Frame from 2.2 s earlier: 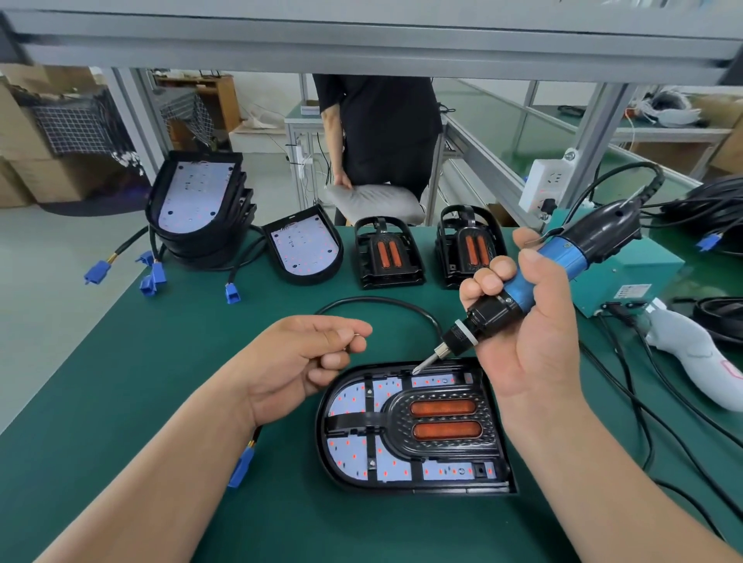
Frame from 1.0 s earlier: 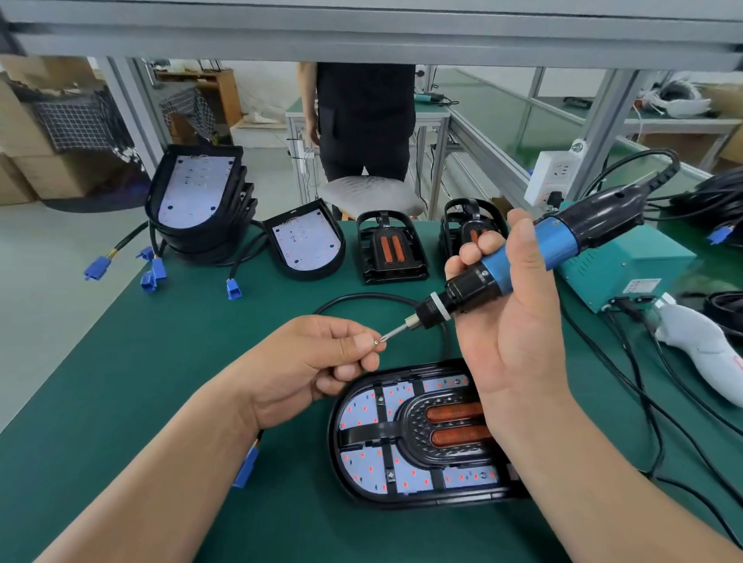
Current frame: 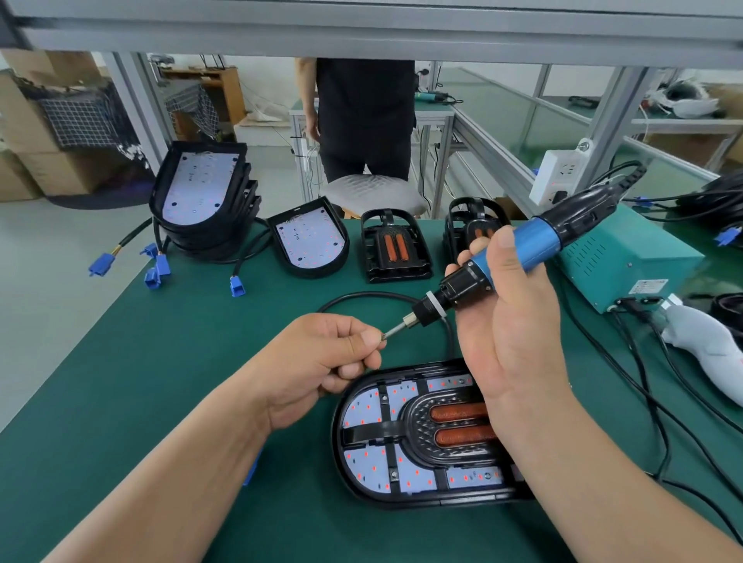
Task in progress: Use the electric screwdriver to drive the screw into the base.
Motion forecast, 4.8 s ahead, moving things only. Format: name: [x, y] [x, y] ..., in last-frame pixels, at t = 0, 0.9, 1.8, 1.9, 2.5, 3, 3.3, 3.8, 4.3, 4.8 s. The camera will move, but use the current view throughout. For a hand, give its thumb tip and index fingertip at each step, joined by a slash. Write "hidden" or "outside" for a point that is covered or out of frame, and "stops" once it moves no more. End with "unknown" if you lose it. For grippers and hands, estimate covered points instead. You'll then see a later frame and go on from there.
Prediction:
blue and black electric screwdriver: [519, 252] [519, 267] [606, 243] [602, 244] [582, 247] [557, 245] [540, 242] [595, 251] [604, 261] [593, 260]
assembled black lamp with orange reflectors and cable: [432, 434] [432, 434] [433, 419] [433, 420] [433, 419] [435, 417] [434, 416] [425, 432] [415, 413] [419, 424]
left hand: [378, 342]/[377, 352] [368, 315]/[385, 337] [385, 369]/[372, 382] [384, 370]/[372, 381] [386, 369]/[374, 380] [389, 367]/[375, 381] [388, 367]/[374, 381] [384, 368]/[374, 378] [369, 351]/[362, 363] [352, 325]/[359, 334]
right hand: [492, 237]/[492, 241] [494, 248]/[491, 251] [567, 231]/[572, 221] [562, 232]/[569, 220] [539, 238]/[548, 218] [509, 243]/[514, 226] [494, 248]/[501, 230] [558, 249]/[548, 216] [575, 242]/[571, 223] [565, 241]/[562, 220]

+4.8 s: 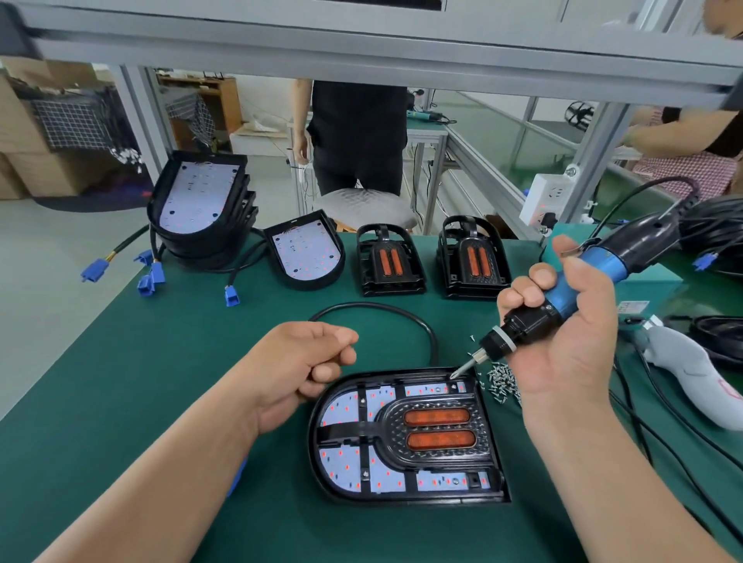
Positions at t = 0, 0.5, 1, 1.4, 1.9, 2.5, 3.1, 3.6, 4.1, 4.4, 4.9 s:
blue and black electric screwdriver: [580, 282] [554, 274] [525, 265] [508, 273] [504, 272] [509, 282] [557, 288] [604, 291] [589, 292] [579, 297] [576, 300]
assembled black lamp with orange reflectors and cable: [409, 435] [409, 435] [409, 435] [409, 435] [409, 435] [409, 435] [416, 440] [398, 418] [393, 408] stops
left hand: [347, 339]/[354, 347] [353, 353]/[375, 351] [365, 355]/[370, 353] [366, 366]/[373, 355] [372, 369]/[372, 355] [371, 362]/[374, 349] [382, 380]/[366, 380] [369, 374]/[351, 376] [362, 364]/[350, 367] stops
right hand: [554, 263]/[552, 243] [524, 260]/[523, 241] [506, 232]/[508, 234] [475, 252]/[486, 243] [475, 249]/[485, 242] [494, 250]/[491, 259] [549, 250]/[537, 261] [579, 258]/[570, 262] [557, 275]/[548, 259] [541, 281]/[536, 263] [534, 287]/[527, 264]

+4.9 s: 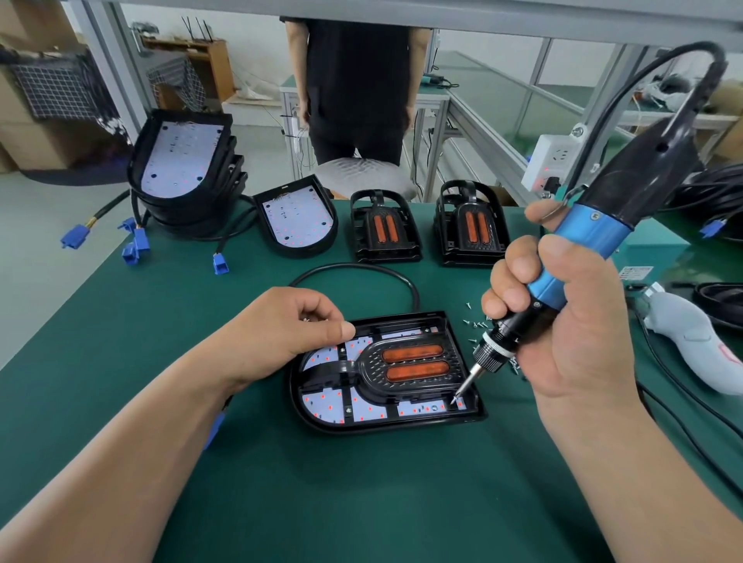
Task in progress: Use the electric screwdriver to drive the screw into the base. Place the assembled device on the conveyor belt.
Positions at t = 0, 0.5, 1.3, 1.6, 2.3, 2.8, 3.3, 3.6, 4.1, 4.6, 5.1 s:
blue and black electric screwdriver: [577, 255] [568, 258] [559, 266] [560, 263] [679, 249] [603, 273] [586, 305] [589, 314] stops
left hand: [353, 331]/[340, 335] [357, 327]/[339, 337] [358, 328]/[344, 338] [358, 327]/[341, 338] [357, 329]/[342, 337] [356, 330]/[340, 337] [357, 329]/[341, 336] [343, 302]/[328, 335] [245, 296]/[272, 296] [279, 305]/[251, 317] [303, 293]/[277, 300]
right hand: [533, 245]/[526, 220] [515, 265]/[503, 227] [507, 276]/[489, 239] [519, 264]/[485, 232] [696, 206]/[643, 220] [585, 286]/[588, 281] [564, 319]/[591, 298] [553, 268]/[566, 249] [436, 359]/[427, 306] [435, 345]/[426, 318] [436, 340]/[422, 305]

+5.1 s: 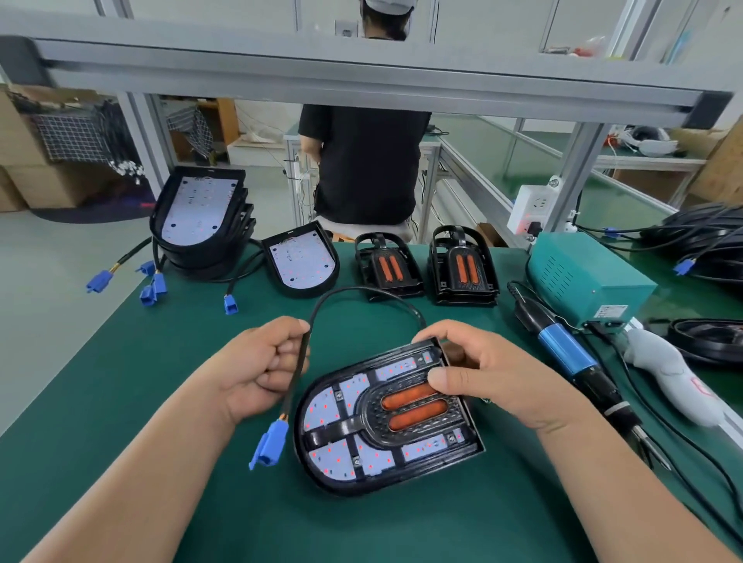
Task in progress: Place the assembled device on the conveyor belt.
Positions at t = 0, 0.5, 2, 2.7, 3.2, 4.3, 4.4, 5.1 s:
assembled black lamp with orange reflectors and cable: [387, 416] [381, 405] [402, 351] [383, 333] [441, 292] outside outside outside
left hand: [308, 332]/[285, 339] [349, 355]/[354, 354] [377, 347]/[375, 342] [356, 320]/[356, 319] [333, 310]/[353, 332] [333, 344]/[350, 346] stops
right hand: [430, 375]/[417, 343] [412, 357]/[399, 337] [400, 354]/[403, 311] [376, 392]/[382, 318] [441, 329]/[446, 279] outside outside outside

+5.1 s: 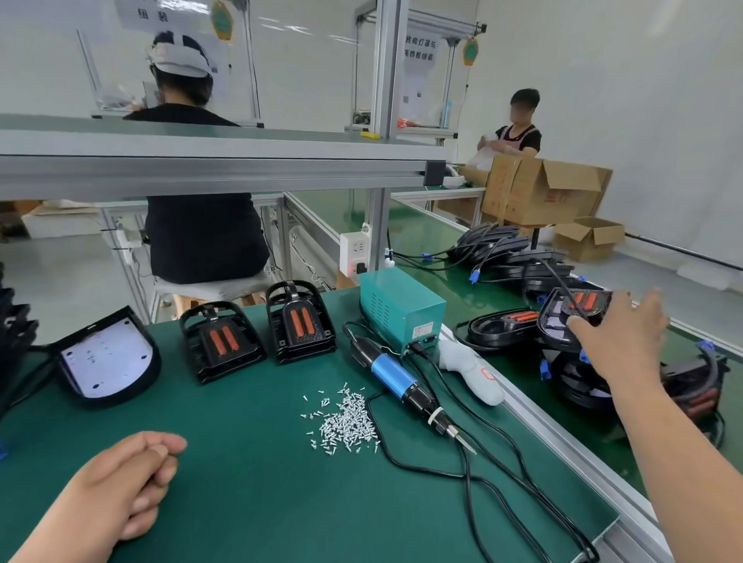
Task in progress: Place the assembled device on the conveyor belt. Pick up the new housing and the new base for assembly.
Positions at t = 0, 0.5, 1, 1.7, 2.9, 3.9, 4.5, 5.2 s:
assembled black lamp with orange reflectors and cable: [577, 316] [560, 313] [558, 316] hidden hidden hidden hidden hidden
black base with white LED board and cable: [107, 358] [107, 358] [107, 358] [107, 358] [158, 468] [207, 562] outside [219, 526]
black housing with two orange reflectors: [300, 318] [300, 318] [300, 318] [300, 318] [300, 318] [300, 318] [291, 314] [270, 339]
left hand: [156, 449]/[177, 448] [157, 452]/[180, 451] [155, 468]/[183, 448] [128, 442]/[149, 434] [68, 471]/[39, 493] [204, 474]/[212, 459] [123, 544]/outside [148, 471]/[85, 515]
right hand: [572, 322]/[614, 307] [548, 320]/[572, 305] [468, 322]/[465, 317] [155, 373]/[153, 356] [155, 452]/[156, 457] [227, 460]/[212, 460] [262, 327]/[303, 306] [265, 377]/[257, 318]

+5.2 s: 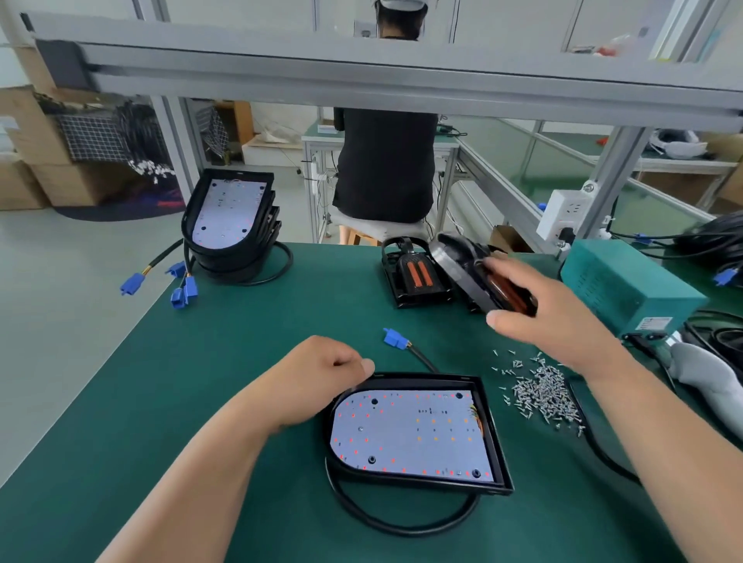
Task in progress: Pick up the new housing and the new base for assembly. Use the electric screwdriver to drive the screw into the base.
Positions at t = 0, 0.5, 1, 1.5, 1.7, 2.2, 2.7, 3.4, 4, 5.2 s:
blue and black electric screwdriver: [612, 366] [612, 366] [612, 366] [612, 366] [612, 366] [612, 366] [608, 359] [645, 310] [638, 260] [540, 287]
black base with white LED board and cable: [412, 434] [410, 454] [418, 446] [415, 443] [418, 440] [428, 438] stops
black housing with two orange reflectors: [485, 282] [421, 429] [427, 426] [426, 427] [430, 426] [433, 423] stops
left hand: [373, 365]/[328, 380] [372, 338]/[368, 394] [383, 379]/[369, 400] [381, 394]/[370, 397] [377, 396]/[368, 401] [379, 386]/[374, 395] [379, 375]/[376, 391] [341, 337]/[352, 329] [370, 349]/[381, 340] [393, 358]/[395, 365]
right hand: [487, 318]/[478, 258] [475, 496]/[400, 427] [489, 485]/[410, 435] [457, 462]/[419, 412] [476, 462]/[435, 383] [563, 333]/[566, 326] [575, 373]/[611, 342] [618, 302]/[608, 305] [607, 224]/[608, 234] [515, 255]/[518, 254]

